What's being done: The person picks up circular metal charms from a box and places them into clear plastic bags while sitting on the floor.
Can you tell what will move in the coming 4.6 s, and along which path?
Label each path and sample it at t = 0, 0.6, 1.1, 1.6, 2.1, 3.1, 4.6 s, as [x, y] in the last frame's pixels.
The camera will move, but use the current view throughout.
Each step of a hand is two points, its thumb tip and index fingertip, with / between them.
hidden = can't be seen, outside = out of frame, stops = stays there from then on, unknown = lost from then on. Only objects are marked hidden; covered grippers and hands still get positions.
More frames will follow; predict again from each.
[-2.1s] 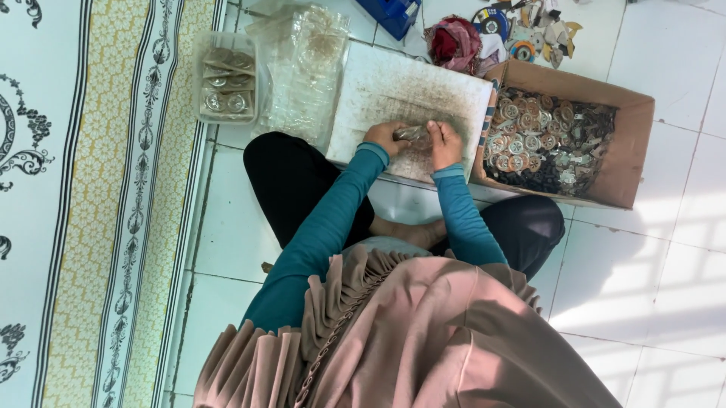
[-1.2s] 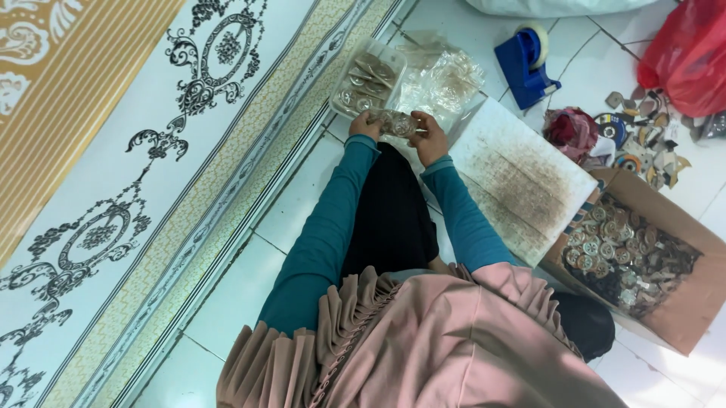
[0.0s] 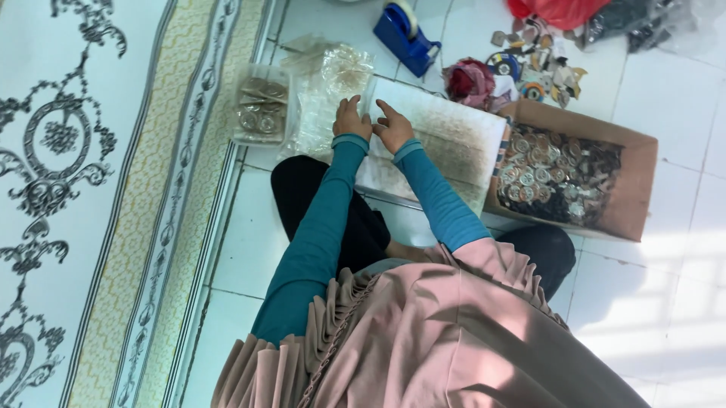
round metal charm: hidden hidden hidden hidden [527, 167] [421, 117] [424, 111]
left hand: [365, 113]/[357, 94] [495, 150]/[503, 144] [512, 171]/[515, 160] [509, 183]/[516, 172] [523, 166]/[538, 160] [422, 117]/[422, 109] [516, 165]/[523, 153]
right hand: [374, 125]/[377, 99] [534, 166]/[534, 155] [549, 171]/[554, 165] [528, 166]/[530, 152] [536, 166]/[535, 164] [471, 115]/[469, 105] [521, 158]/[517, 153]

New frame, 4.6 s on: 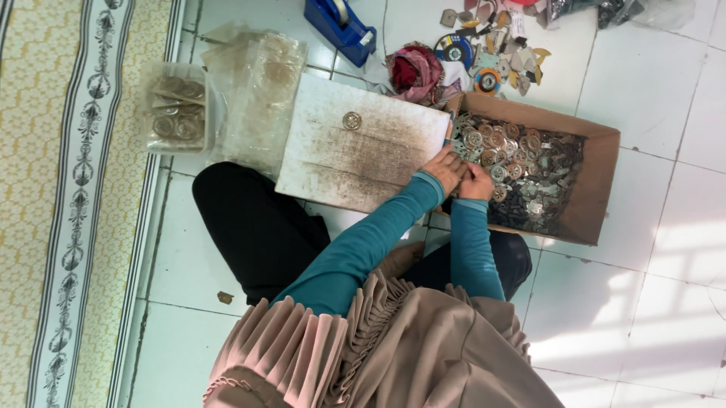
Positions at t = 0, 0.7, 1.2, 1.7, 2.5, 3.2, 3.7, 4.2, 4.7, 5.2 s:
round metal charm: hidden hidden hidden hidden hidden [479, 160] [467, 159] [359, 168] [344, 158] [347, 159]
left hand: [459, 177]/[467, 163] [335, 150]/[338, 136] [340, 153]/[340, 137] [472, 161]/[480, 150] [459, 171]/[456, 168] [478, 156]/[478, 152] [464, 159]/[472, 154] [351, 168]/[350, 150] [338, 159]/[338, 152] [374, 155]/[379, 151]
right hand: [469, 165]/[465, 159] [356, 136]/[357, 129] [351, 137]/[357, 130] [488, 159]/[490, 153] [473, 172]/[474, 164] [490, 163]/[491, 157] [482, 160]/[473, 154] [368, 170]/[371, 156] [353, 156]/[359, 135] [385, 155]/[402, 136]

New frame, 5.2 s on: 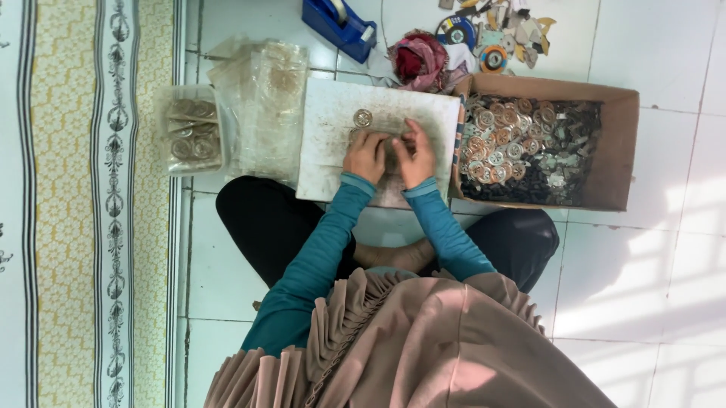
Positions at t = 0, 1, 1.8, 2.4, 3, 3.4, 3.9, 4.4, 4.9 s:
round metal charm: hidden hidden [406, 100] [370, 96] [367, 99] [362, 103] stops
left hand: [381, 140]/[386, 135] [463, 165]/[460, 163] [391, 106]/[400, 84] [350, 113]/[359, 96] [348, 107]/[357, 96] [432, 103]/[443, 96] [473, 153]/[471, 140] [487, 141]/[490, 129] [451, 130]/[459, 116]
right hand: [393, 138]/[407, 118] [479, 159]/[479, 142] [413, 105]/[417, 87] [380, 91]/[375, 80] [374, 98]/[368, 86] [465, 101]/[463, 90] [486, 151]/[482, 141] [474, 148]/[475, 151] [460, 139]/[464, 132]

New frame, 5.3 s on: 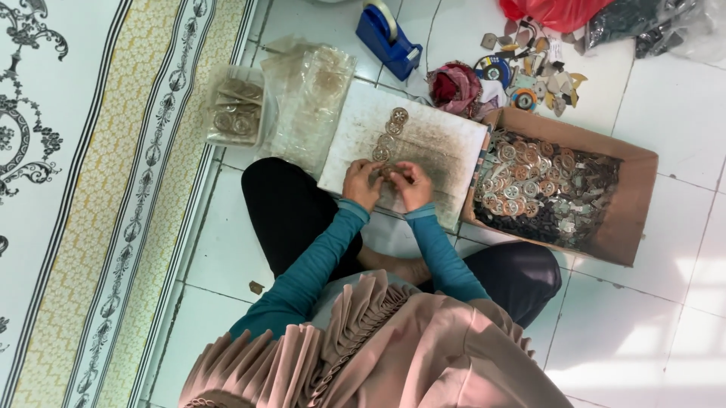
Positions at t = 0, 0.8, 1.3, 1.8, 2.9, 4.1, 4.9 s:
left hand: [380, 175]/[381, 163] [374, 171]/[368, 157] [510, 188]/[518, 175] [478, 206]/[477, 202] [434, 136]/[432, 128] [494, 161]/[502, 151] [493, 204]/[495, 201]
right hand: [390, 172]/[397, 164] [381, 164]/[386, 161] [517, 187]/[517, 179] [500, 214]/[506, 202] [445, 143]/[446, 138] [540, 189]/[544, 181] [496, 207]/[501, 190]

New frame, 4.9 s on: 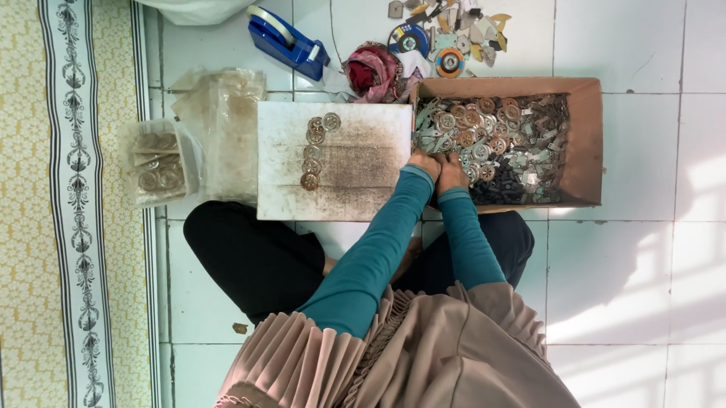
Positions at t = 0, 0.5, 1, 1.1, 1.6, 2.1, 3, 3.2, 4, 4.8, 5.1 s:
round copper-colored charm: hidden [447, 153] [357, 137] [340, 138] stops
round silver charm: hidden hidden hidden hidden hidden hidden hidden hidden [399, 156] [333, 151] [333, 151]
left hand: [435, 170]/[437, 166] [440, 163]/[441, 159] [352, 141]/[351, 126] [330, 147]/[331, 130] [331, 157]/[324, 130] [333, 166]/[326, 136] [430, 178]/[428, 178] [431, 173]/[429, 172] [398, 153]/[398, 137] [323, 160]/[319, 146] [326, 158]/[322, 144]
right hand: [436, 174]/[436, 155] [450, 155]/[454, 151] [367, 138]/[368, 127] [349, 137]/[349, 125] [342, 132]/[343, 124] [345, 133]/[350, 121] [442, 180]/[440, 163] [445, 173]/[443, 162] [412, 159]/[414, 149] [335, 147]/[337, 137] [337, 143]/[342, 135]

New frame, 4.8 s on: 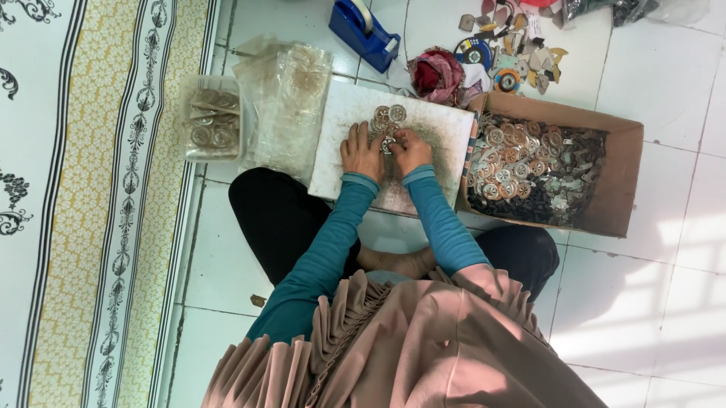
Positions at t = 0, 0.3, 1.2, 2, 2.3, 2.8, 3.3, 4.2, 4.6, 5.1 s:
round metal charm: hidden hidden hidden [503, 170] [470, 164] [390, 159] [393, 160] stops
left hand: [381, 152]/[382, 138] [386, 150]/[387, 136] [484, 195]/[491, 174] [504, 165]/[511, 155] [467, 163]/[472, 150] [386, 166]/[386, 154] [399, 161]/[401, 148] [471, 194]/[468, 189] [473, 189]/[468, 187] [491, 163]/[492, 160]
right hand: [391, 142]/[396, 132] [398, 139]/[404, 131] [520, 165]/[524, 159] [504, 169]/[508, 163] [480, 163]/[484, 156] [394, 156]/[396, 150] [410, 154]/[414, 150] [493, 176]/[496, 167] [491, 175]/[494, 173] [528, 174]/[530, 173]

